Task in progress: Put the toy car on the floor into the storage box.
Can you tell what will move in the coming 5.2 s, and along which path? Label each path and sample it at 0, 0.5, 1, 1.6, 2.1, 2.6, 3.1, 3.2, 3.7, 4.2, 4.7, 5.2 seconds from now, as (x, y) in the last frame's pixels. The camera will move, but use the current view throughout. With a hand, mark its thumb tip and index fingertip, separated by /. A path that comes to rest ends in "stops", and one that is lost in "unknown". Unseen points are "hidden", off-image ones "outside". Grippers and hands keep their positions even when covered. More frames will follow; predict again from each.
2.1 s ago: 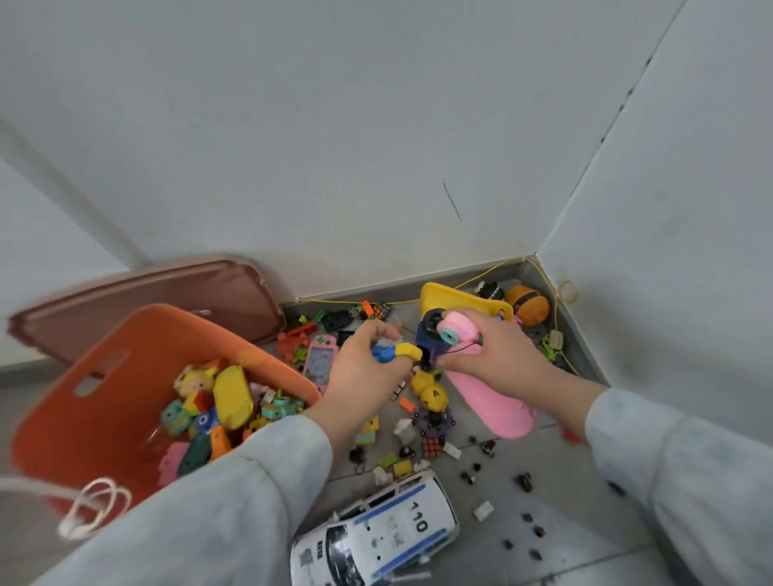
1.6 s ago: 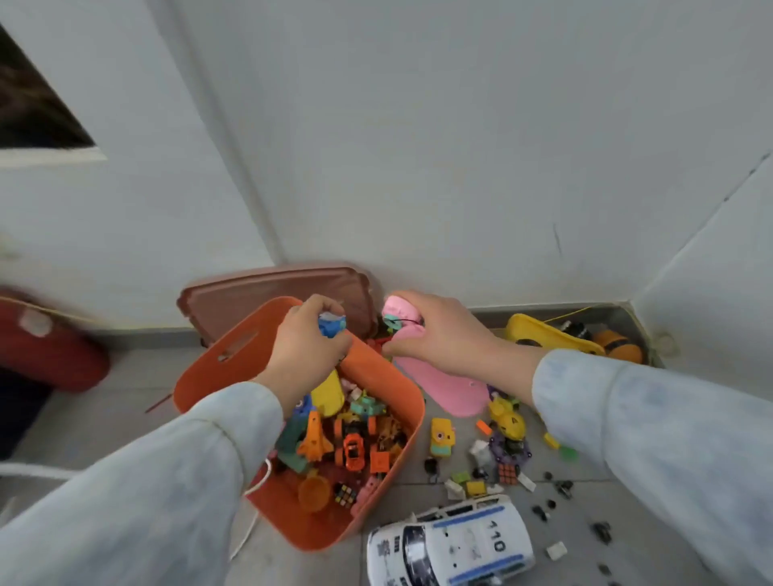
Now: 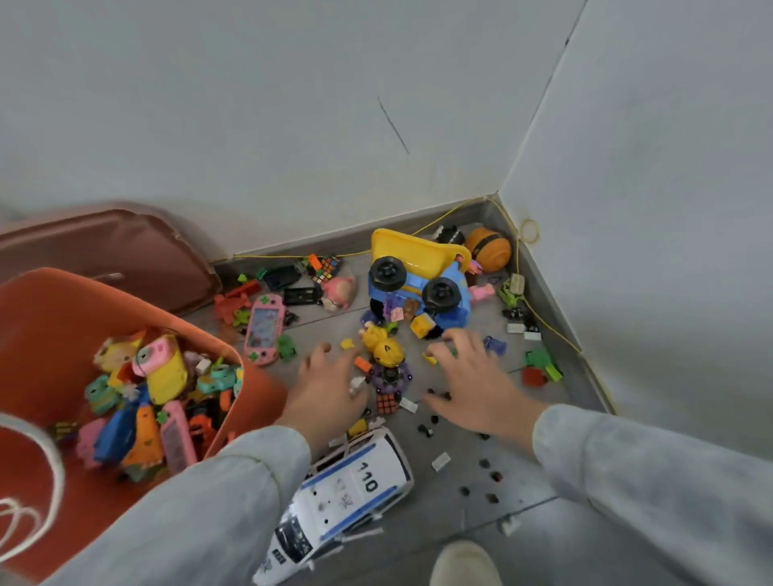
yellow toy animal: (382, 346) (382, 346) (382, 346) (406, 340) (376, 294) (177, 312) (203, 371) stops
purple beaded ring toy: (389, 376) (389, 376) (402, 378) (416, 380) (390, 337) (208, 368) (225, 404) stops
yellow rectangular toy: (328, 382) (328, 382) (328, 382) (345, 403) (307, 328) (92, 346) (157, 414) stops
left hand: (366, 385)/(360, 346) (391, 402)/(354, 343) (382, 403)/(362, 363) (363, 351)/(362, 358) (267, 264)/(313, 308) (74, 334)/(83, 336) (136, 320)/(146, 307) (194, 315)/(201, 294) (352, 378)/(355, 350) (371, 426)/(348, 382) (387, 423)/(367, 353) (390, 406)/(381, 373)
right hand: (423, 396)/(431, 353) (421, 439)/(386, 368) (385, 398)/(363, 354) (417, 390)/(415, 372) (384, 353)/(379, 336) (167, 389)/(158, 376) (243, 356)/(256, 331) (288, 349)/(300, 326) (399, 406)/(396, 353) (454, 481)/(434, 391) (408, 412)/(406, 350) (413, 397)/(407, 362)

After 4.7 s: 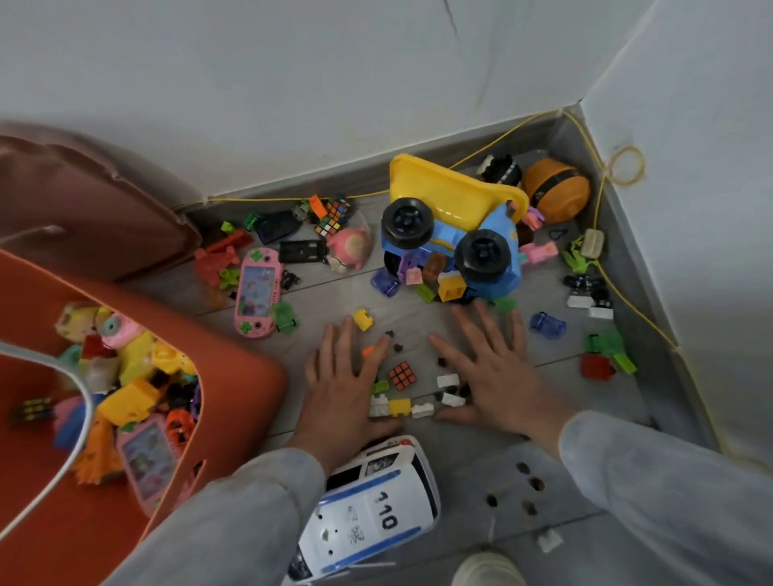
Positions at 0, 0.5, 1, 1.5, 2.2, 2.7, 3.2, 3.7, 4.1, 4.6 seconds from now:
yellow and blue toy dump truck: (453, 226) (453, 226) (453, 226) (453, 226) (453, 226) (453, 226) (453, 226) (429, 242) (430, 253) (253, 170)
mini red-faced puzzle cube: (401, 375) (402, 377) (377, 374) (349, 349) outside outside (19, 354) (56, 360) (56, 360) hidden
handful of yellow, white and black bricks: (453, 388) (452, 375) (469, 360) (455, 353) (26, 386) (53, 332) hidden hidden hidden hidden
left hand: (407, 420)/(384, 333) (411, 398)/(401, 354) (397, 396)/(379, 359) (375, 383)/(350, 344) outside outside (169, 294)/(183, 245) (334, 311)/(351, 267) (308, 308)/(328, 258) (35, 178)/(43, 118)
right hand: (433, 409)/(434, 328) (440, 388)/(433, 341) (454, 380)/(465, 370) (443, 363)/(448, 357) outside (8, 350)/outside (325, 305)/(326, 248) (433, 276)/(443, 171) (459, 285)/(465, 197) (290, 244)/(260, 43)

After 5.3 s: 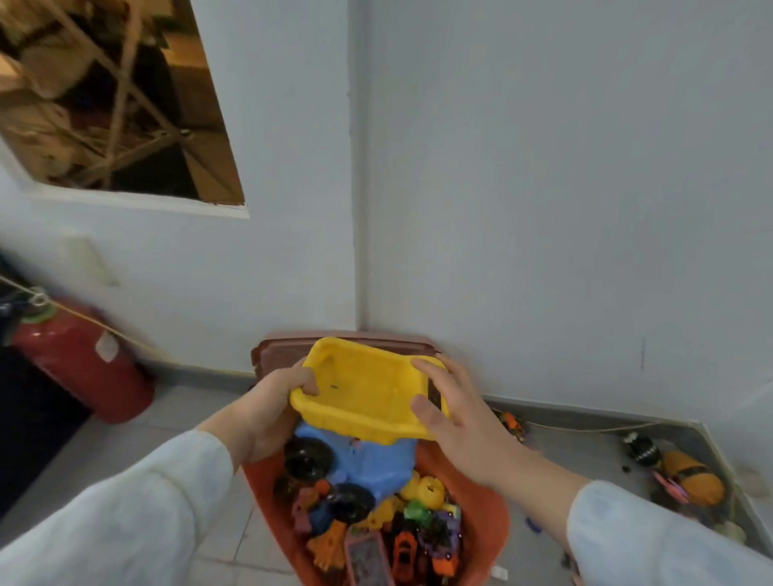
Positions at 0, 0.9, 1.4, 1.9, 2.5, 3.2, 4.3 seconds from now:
white toy police car: outside outside outside outside outside outside (416, 462)
yellow and blue toy dump truck: (362, 417) (343, 442) (363, 435) (380, 445) (388, 455) stops
left hand: (321, 394)/(343, 368) (316, 412)/(309, 386) (348, 400)/(330, 364) (384, 396)/(379, 361) (550, 488)/(552, 441) outside/(601, 560) (350, 446)/(402, 404)
right hand: (417, 390)/(412, 352) (367, 459)/(395, 429) (398, 432)/(422, 421) (440, 451)/(454, 418) (550, 549)/(559, 488) outside (452, 458)/(451, 479)

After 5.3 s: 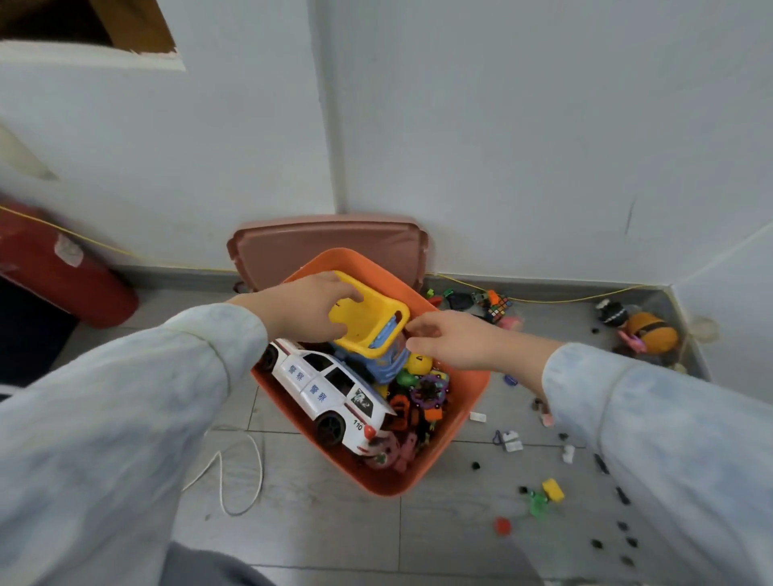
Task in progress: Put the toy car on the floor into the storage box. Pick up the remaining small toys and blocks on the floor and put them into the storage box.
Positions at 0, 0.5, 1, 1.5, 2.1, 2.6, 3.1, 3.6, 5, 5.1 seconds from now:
yellow and blue toy dump truck: (368, 326) (349, 329) stops
handful of green and red small pieces: (536, 501) (536, 501) (536, 501) (541, 509) (508, 412) (519, 411) (516, 418) (555, 367) hidden hidden
handful of small bricks with brown figure: (552, 404) (552, 404) (552, 404) (552, 404) (552, 404) (551, 426) (568, 435) (556, 349) hidden hidden
small yellow brick: (552, 489) (552, 489) (552, 489) (545, 491) (512, 398) (518, 391) (524, 396) stops
left hand: (342, 328)/(362, 297) (512, 333)/(528, 307) (569, 461)/(578, 420) (520, 564)/(550, 516) (530, 438)/(519, 406) (530, 424)/(520, 388) (519, 423)/(520, 419) (567, 372)/(574, 369) (556, 397)/(554, 363) (541, 409)/(537, 373)
right hand: (405, 340)/(404, 329) (582, 357)/(578, 320) (636, 498)/(641, 442) (627, 585)/(609, 502) (570, 452)/(565, 412) (549, 440)/(543, 421) (571, 446)/(575, 440) (559, 363)/(551, 353) (651, 404)/(641, 397) (657, 419)/(657, 403)

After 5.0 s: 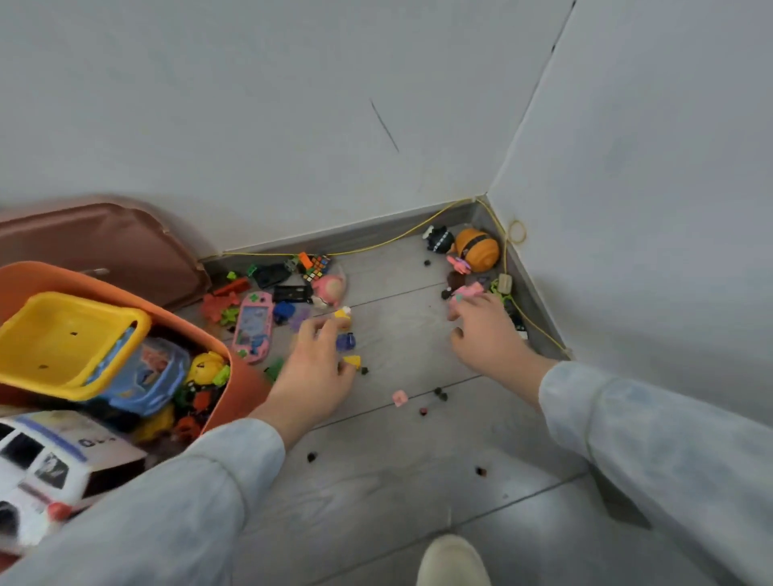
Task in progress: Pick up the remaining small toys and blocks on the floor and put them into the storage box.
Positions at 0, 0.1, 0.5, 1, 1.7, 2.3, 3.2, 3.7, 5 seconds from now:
round pink toy: (327, 289) (327, 289) (327, 289) (327, 289) (327, 289) (360, 351) (334, 316) (176, 297) (180, 343)
yellow and white block: (342, 314) (342, 314) (342, 314) (342, 314) (342, 314) (373, 383) (348, 342) (186, 337) hidden
lime green figure and brown block bunch: (495, 293) (495, 293) (495, 293) (459, 274) (435, 286) (430, 281) (414, 297) (239, 292) hidden
pink and purple toy scissors: (459, 263) (459, 263) (459, 263) (459, 263) (459, 263) (459, 263) (396, 322) hidden (398, 326)
left hand: (344, 363)/(343, 323) (345, 378)/(341, 336) (347, 400)/(330, 362) (354, 382)/(340, 343) (379, 346)/(359, 286) (387, 388)/(373, 360) (362, 348)/(356, 329) (204, 329)/(192, 317) (307, 286)/(310, 254)
right hand: (456, 333)/(453, 325) (474, 343)/(477, 325) (473, 329)/(499, 292) (421, 304)/(439, 278) (425, 317)/(430, 271) (416, 319)/(414, 266) (403, 326)/(405, 302) (229, 329)/(225, 292) (391, 294)/(394, 267)

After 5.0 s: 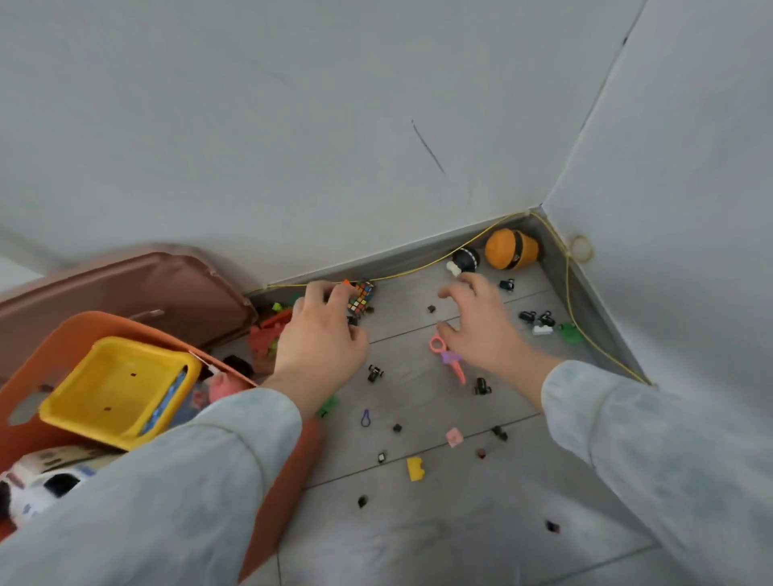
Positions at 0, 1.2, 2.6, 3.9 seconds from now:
orange toy barrel: (511, 249) hidden (671, 484) hidden
black round toy with white bone: (464, 260) (471, 322) (635, 462) (111, 473)
pink and purple toy scissors: (448, 356) (448, 356) (533, 390) (227, 471)
left hand: (351, 327)/(353, 292) (434, 384)/(402, 351) (540, 416)/(554, 401) (152, 443)/(180, 388)
right hand: (441, 326)/(443, 296) (467, 337)/(482, 325) (632, 480)/(626, 449) (111, 507)/(140, 459)

